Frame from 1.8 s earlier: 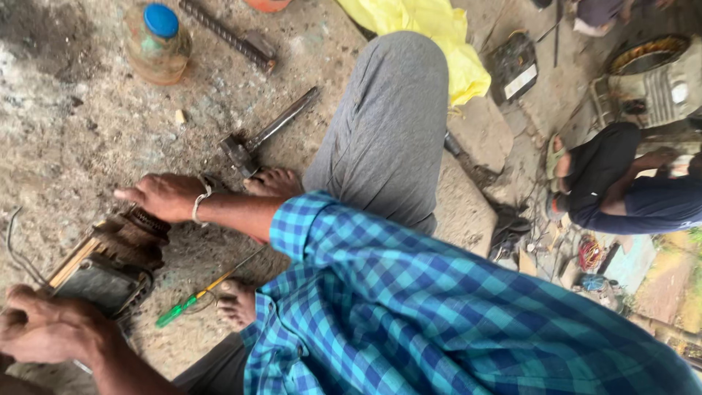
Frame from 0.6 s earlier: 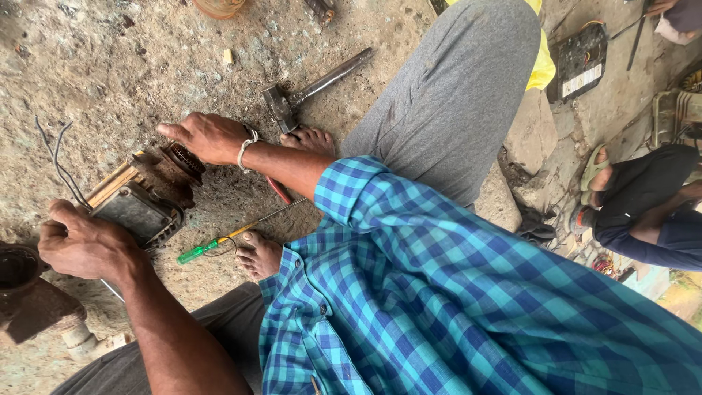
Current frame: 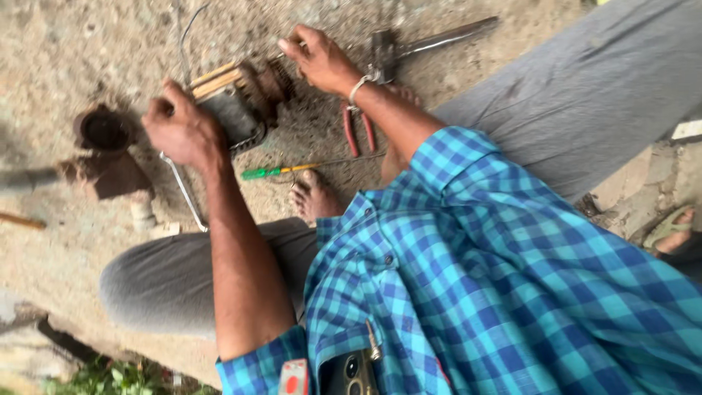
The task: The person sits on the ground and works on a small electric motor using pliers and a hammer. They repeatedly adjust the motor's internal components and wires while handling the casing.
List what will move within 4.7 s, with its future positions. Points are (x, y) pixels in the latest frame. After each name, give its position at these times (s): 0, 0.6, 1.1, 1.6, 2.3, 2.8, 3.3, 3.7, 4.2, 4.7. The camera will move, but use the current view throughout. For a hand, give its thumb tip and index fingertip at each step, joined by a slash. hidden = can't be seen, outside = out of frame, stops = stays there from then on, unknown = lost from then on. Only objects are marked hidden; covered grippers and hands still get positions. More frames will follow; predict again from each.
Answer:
small electric pump motor with rusty impeller: (233, 104) (236, 105) (245, 105) (250, 93) (219, 117) (205, 122) (208, 124) (213, 117) (203, 122) (199, 120)
left hand: (169, 80)/(163, 101) (175, 76)/(183, 97) (181, 77)/(188, 98) (191, 71)/(184, 89) (209, 127)/(199, 113) (237, 133)/(232, 111) (230, 120)/(188, 112) (194, 106)/(191, 104) (183, 105)/(188, 112) (171, 103)/(184, 107)
right hand: (285, 43)/(302, 53) (283, 60)/(288, 47) (286, 62)/(295, 65) (312, 41)/(310, 29) (247, 113)/(249, 106) (237, 164)/(234, 157) (244, 133)/(232, 126) (268, 117)/(265, 110) (279, 112)/(262, 104) (272, 113)/(267, 107)

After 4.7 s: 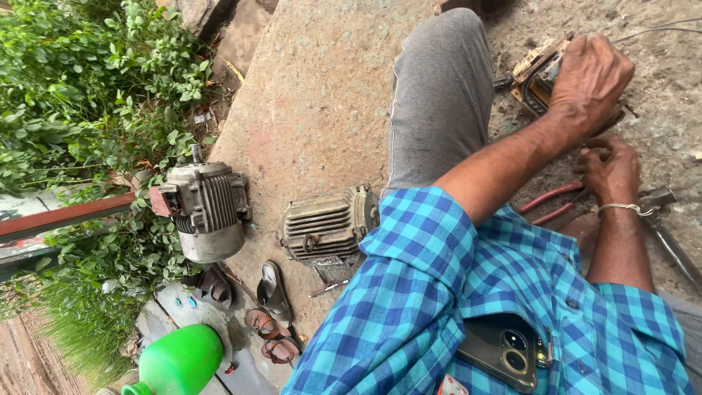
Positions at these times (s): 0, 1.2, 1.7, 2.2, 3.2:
small electric pump motor with rusty impeller: (565, 86) hidden hidden (583, 95) (553, 103)
right hand: (587, 151)/(588, 143) (592, 159)/(596, 156) (599, 152)/(600, 151) (603, 147)/(613, 146) (592, 164)/(595, 160)

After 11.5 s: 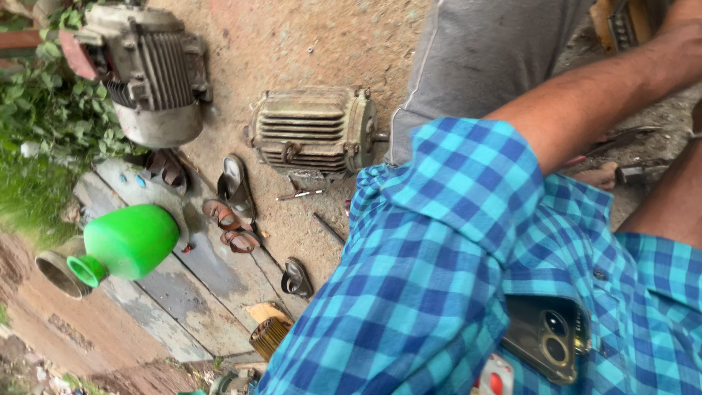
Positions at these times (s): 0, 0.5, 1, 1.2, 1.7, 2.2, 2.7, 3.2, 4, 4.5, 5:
small electric pump motor with rusty impeller: hidden hidden (679, 35) outside outside outside outside outside outside outside outside
right hand: (686, 55)/(665, 61) outside/(697, 95) (696, 110)/(675, 110) (683, 107)/(664, 108) (699, 103)/(698, 99) outside (693, 107)/(700, 109) outside (700, 73)/(696, 86) outside/(697, 87) (691, 98)/(686, 102)

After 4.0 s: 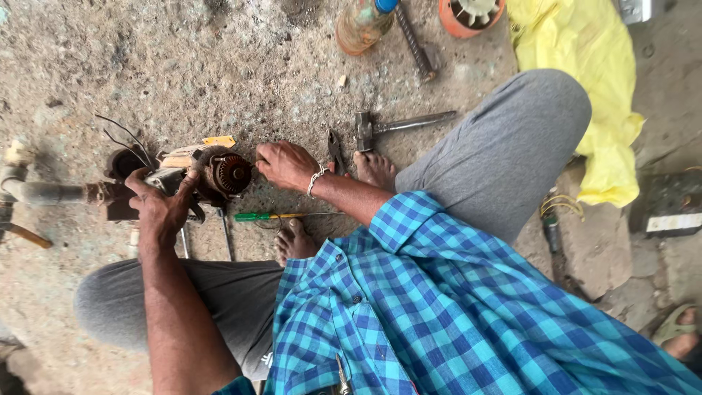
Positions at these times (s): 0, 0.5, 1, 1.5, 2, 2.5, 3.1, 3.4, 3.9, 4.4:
small electric pump motor with rusty impeller: (201, 172) (201, 174) (216, 168) (218, 175) (221, 172) (225, 172) (224, 171) (222, 171) (225, 173) (213, 163)
left hand: (198, 177)/(139, 171) (201, 177)/(142, 171) (213, 171)/(146, 162) (213, 169)/(178, 160) (215, 174)/(153, 165) (218, 174)/(157, 165) (217, 173)/(150, 165) (218, 174)/(151, 164) (218, 173)/(155, 164) (204, 165)/(149, 155)
right hand: (261, 162)/(270, 163) (261, 162)/(270, 163) (278, 163)/(284, 161) (270, 157)/(285, 167) (279, 165)/(284, 161) (274, 159)/(295, 173) (274, 162)/(279, 164) (274, 169)/(275, 163) (282, 163)/(288, 164) (273, 143)/(279, 139)

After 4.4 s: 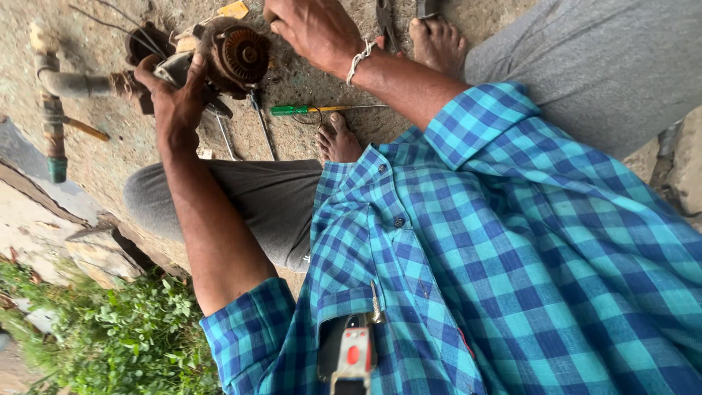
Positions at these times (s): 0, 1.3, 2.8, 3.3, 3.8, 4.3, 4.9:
right hand: (273, 21)/(278, 14) (267, 35)/(290, 35) (268, 30)/(288, 26) (275, 33)/(284, 27) (275, 26)/(275, 26) (272, 33)/(282, 22) (273, 30)/(268, 23)

